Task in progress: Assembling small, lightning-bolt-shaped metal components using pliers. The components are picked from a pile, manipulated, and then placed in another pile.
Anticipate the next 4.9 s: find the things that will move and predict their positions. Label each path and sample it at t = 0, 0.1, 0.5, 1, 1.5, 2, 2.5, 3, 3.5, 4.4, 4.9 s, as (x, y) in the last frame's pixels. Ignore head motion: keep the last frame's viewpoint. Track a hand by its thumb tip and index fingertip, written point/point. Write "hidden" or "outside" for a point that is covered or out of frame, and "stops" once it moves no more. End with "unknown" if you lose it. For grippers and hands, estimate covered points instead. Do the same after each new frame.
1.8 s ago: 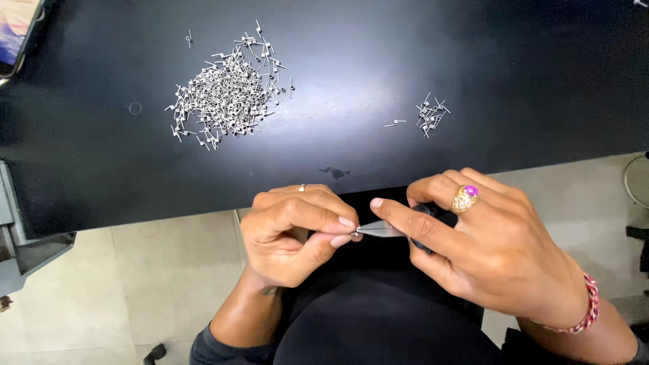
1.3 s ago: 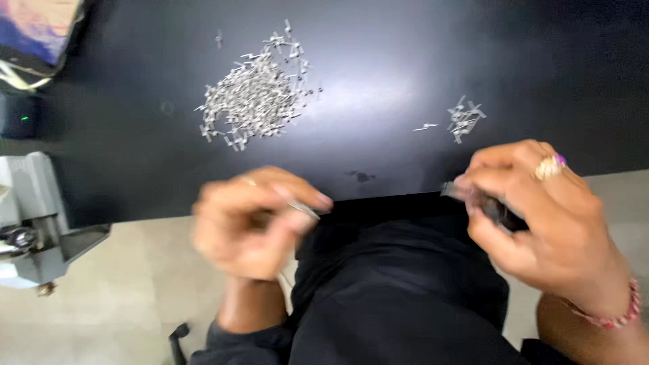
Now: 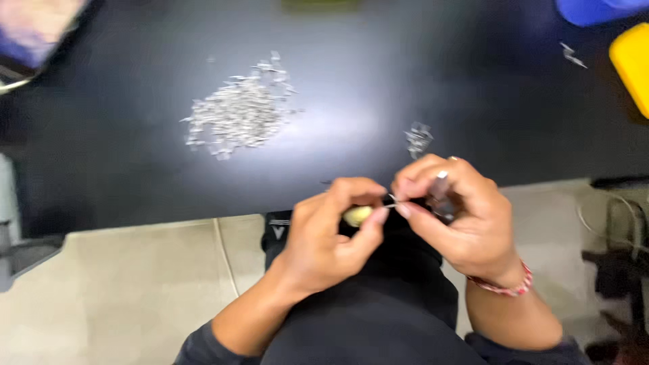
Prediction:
black-handled pliers: (441, 198) (437, 204) (431, 217) (417, 223) (417, 219) (410, 224) (403, 234) (414, 230) (416, 227) (633, 265) (529, 346)
yellow and black handled pin tool: (358, 215) (358, 219) (357, 220) (358, 234) (355, 234) (341, 214) (341, 235) (353, 220) (345, 223) (159, 306) (105, 330)
small zigzag metal component: (392, 200) (388, 207) (367, 192) (371, 202) (366, 202) (362, 198) (356, 215) (363, 211) (360, 214) hidden hidden
left hand: (380, 211)/(377, 192) (381, 215)/(374, 194) (362, 198)/(364, 194) (366, 208)/(368, 206) (360, 209)/(365, 205) (360, 205)/(364, 195) (351, 209)/(349, 216) (360, 222)/(354, 219) (361, 222)/(356, 218) (195, 108)/(174, 138) (113, 290)/(127, 279)
right hand: (401, 202)/(416, 197) (396, 208)/(412, 202) (409, 221)/(404, 198) (412, 214)/(395, 202) (410, 215)/(396, 198) (414, 220)/(395, 207) (404, 228)/(388, 222) (420, 224)/(396, 220) (419, 222)/(396, 205) (618, 262)/(621, 254) (524, 339)/(524, 343)

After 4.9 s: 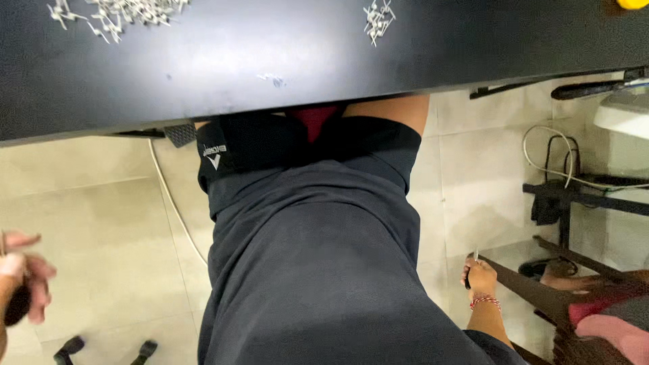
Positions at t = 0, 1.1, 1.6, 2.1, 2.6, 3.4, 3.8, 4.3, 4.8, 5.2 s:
black-handled pliers: (472, 269) (396, 19) (393, 16) (394, 10) outside (436, 39) (409, 77) (396, 71) (399, 81) (397, 89)
yellow and black handled pin tool: (12, 296) (318, 60) (327, 60) (334, 52) (338, 48) (342, 69) (314, 75) (316, 82) (305, 64) (302, 85)
small zigzag metal component: hidden hidden hidden hidden hidden (384, 52) (336, 27) (341, 40) (337, 39) (336, 61)
left hand: (13, 250)/(35, 238) (339, 61)/(345, 57) (348, 60)/(354, 56) (352, 51)/(363, 48) (357, 44)/(368, 26) (365, 62)/(368, 49) (323, 38)/(328, 34) (328, 46)/(334, 43) (335, 59)/(338, 24) (328, 79)/(325, 68)
right hand: (468, 263)/(468, 266) (398, 21)/(388, 13) (393, 25)/(385, 10) (390, 19)/(385, 8) outside (390, 51)/(403, 31) (390, 82)/(376, 45) (391, 71)/(364, 38) (397, 85)/(372, 47) (394, 95)/(372, 58)

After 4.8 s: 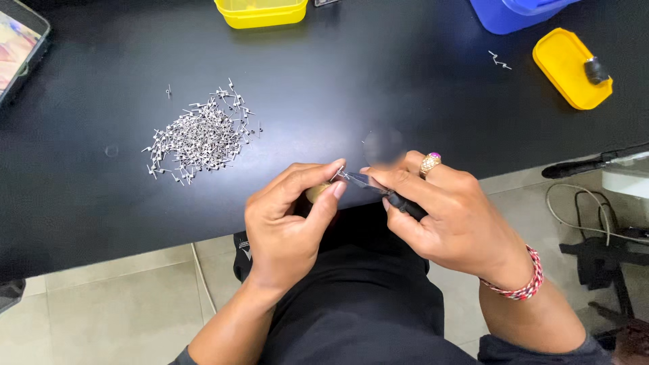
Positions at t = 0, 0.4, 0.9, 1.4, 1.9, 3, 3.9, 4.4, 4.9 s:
black-handled pliers: (390, 196) (390, 201) (389, 212) (393, 206) (419, 140) (404, 192) (376, 196) (376, 206) (375, 214)
yellow and black handled pin tool: (317, 193) (317, 202) (317, 211) (317, 222) (185, 193) (338, 210) (316, 213) (306, 200) hidden
small zigzag metal component: (340, 172) (342, 183) (341, 197) (326, 200) hidden hidden hidden hidden hidden
small zigzag metal component: (396, 137) (396, 137) (396, 137) (396, 137) (396, 137) (364, 198) (328, 179) (322, 185) (328, 195)
left hand: (339, 186)/(339, 166) (336, 195)/(334, 188) (330, 196)/(334, 194) (316, 208)/(320, 202) (196, 181)/(187, 135) (358, 205)/(355, 193) (327, 195)/(334, 164) (332, 197)/(316, 181) (318, 194)/(319, 199)
right hand: (390, 197)/(366, 175) (390, 204)/(368, 181) (390, 207)/(366, 196) (391, 202)/(370, 187) (416, 143)/(413, 140) (368, 199)/(384, 189) (372, 194)/(353, 178) (375, 209)/(354, 186) (373, 215)/(352, 197)

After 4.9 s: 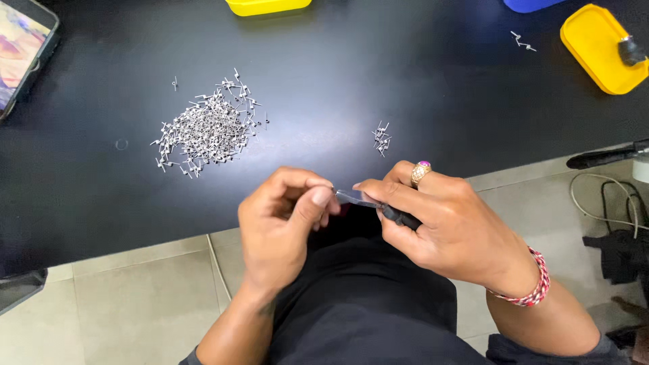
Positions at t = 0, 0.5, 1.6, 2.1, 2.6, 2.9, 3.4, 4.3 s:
black-handled pliers: (384, 209) (388, 210) (396, 190) (399, 138) (413, 131) (421, 163) (409, 191) (393, 195)
yellow and black handled pin tool: hidden hidden (266, 203) (202, 177) (321, 186) (344, 200) (328, 206) (319, 189)
small zigzag metal component: hidden hidden hidden hidden hidden (377, 182) (342, 171) (340, 170)
left hand: (324, 188)/(325, 194) (332, 206)/(330, 203) (300, 188)/(299, 186) (227, 146)/(218, 146) (337, 182)/(342, 166) (368, 191)/(370, 187) (335, 180)/(335, 178) (339, 182)/(334, 162)
right hand: (382, 210)/(359, 191) (385, 205)/(366, 197) (391, 191)/(380, 187) (408, 138)/(390, 136) (399, 134)/(399, 126) (384, 177)/(404, 165) (400, 191)/(382, 174) (392, 198)/(374, 178)

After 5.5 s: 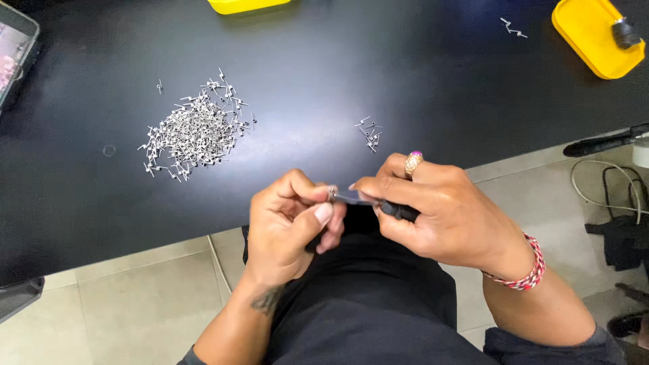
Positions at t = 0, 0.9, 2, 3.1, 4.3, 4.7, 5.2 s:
black-handled pliers: (381, 205) (379, 207) (369, 211) (352, 229) (370, 234) (366, 245) (418, 137)
yellow and black handled pin tool: (318, 229) hidden (292, 235) (294, 238) (286, 242) (276, 223) (265, 202)
small zigzag metal component: (332, 194) (333, 203) (299, 218) (305, 222) (306, 244) (315, 257) hidden
left hand: (330, 205)/(316, 208) (326, 207)/(325, 205) (288, 221)/(292, 216) (295, 212)/(300, 220) (309, 244)/(302, 238) (309, 251)/(305, 251) (179, 153)/(157, 154)
right hand: (379, 200)/(361, 198) (378, 196)/(359, 190) (367, 202)/(342, 192) (359, 226)/(332, 212) (373, 230)/(345, 214) (367, 245)/(344, 228) (412, 139)/(405, 139)

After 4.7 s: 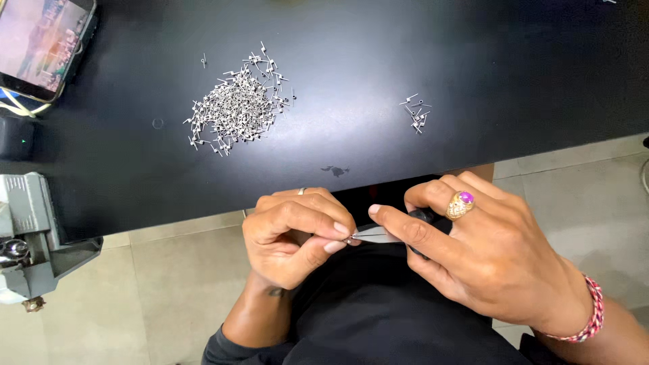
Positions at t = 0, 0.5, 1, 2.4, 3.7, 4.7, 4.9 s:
black-handled pliers: (404, 231) (470, 117) (408, 98) (415, 166) (411, 188) (410, 201) (410, 212)
yellow and black handled pin tool: (311, 202) (300, 180) (291, 160) (349, 189) (341, 214) hidden hidden
small zigzag metal component: hidden hidden hidden (363, 148) (358, 173) (360, 196) (352, 216)
left hand: (344, 232)/(340, 232) (218, 126)/(197, 127) (299, 163)/(297, 146) (356, 157)/(355, 156) (354, 186)/(340, 186) (354, 199)/(353, 197) (347, 211)/(345, 209)
right hand: (404, 232)/(382, 211) (462, 119)/(455, 119) (426, 99)/(400, 91) (413, 163)/(389, 140) (408, 185)/(382, 172) (417, 190)/(383, 180) (414, 203)/(384, 188)

